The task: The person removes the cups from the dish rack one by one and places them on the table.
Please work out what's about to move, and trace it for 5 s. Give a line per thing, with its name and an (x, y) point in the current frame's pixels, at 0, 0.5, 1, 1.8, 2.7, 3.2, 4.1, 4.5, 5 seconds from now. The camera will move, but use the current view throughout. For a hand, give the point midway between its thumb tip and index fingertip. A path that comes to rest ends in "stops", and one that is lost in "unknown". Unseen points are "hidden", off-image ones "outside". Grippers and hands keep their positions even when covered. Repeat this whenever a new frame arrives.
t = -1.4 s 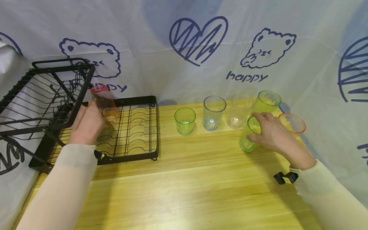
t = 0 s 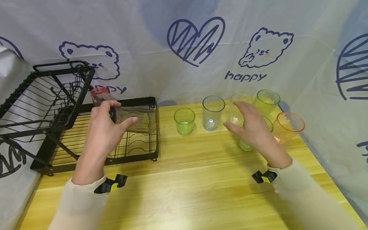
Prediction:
smoky gray transparent cup: (132, 119) (152, 126) (160, 135) (170, 137) (215, 135) (218, 137) stops
left hand: (129, 111) (143, 121) (151, 132) (159, 137) (153, 143) stops
right hand: (226, 113) (198, 116) (178, 124) (181, 127) (210, 125) (212, 127) (216, 127) stops

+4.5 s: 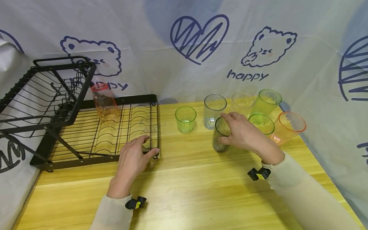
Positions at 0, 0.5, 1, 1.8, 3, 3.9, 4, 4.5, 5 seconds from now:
smoky gray transparent cup: (221, 135) (221, 136) (222, 136) (222, 135) (223, 134) (222, 135) (222, 135) (229, 133) (229, 133)
pink transparent cup: (105, 102) (105, 102) (105, 102) (105, 102) (111, 107) (115, 109) (119, 111) (124, 110) (141, 112)
right hand: (217, 126) (217, 126) (217, 126) (217, 126) (217, 125) (216, 126) (217, 126) (215, 121) (195, 115)

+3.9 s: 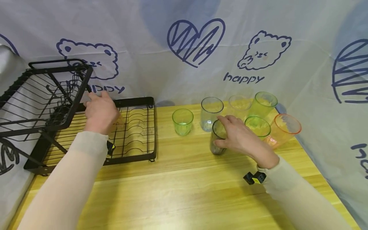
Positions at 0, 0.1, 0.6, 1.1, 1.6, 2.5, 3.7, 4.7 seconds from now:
smoky gray transparent cup: (218, 138) (218, 138) (225, 136) stops
pink transparent cup: (112, 112) (116, 113) (121, 113) (138, 115) (162, 133) (185, 135) (185, 141) (185, 141)
left hand: (111, 105) (114, 106) (121, 109) (132, 114) (152, 132) (154, 140) (152, 145) (153, 145)
right hand: (213, 128) (213, 128) (212, 124) (192, 118) (176, 123) (183, 127) (182, 132) (181, 132)

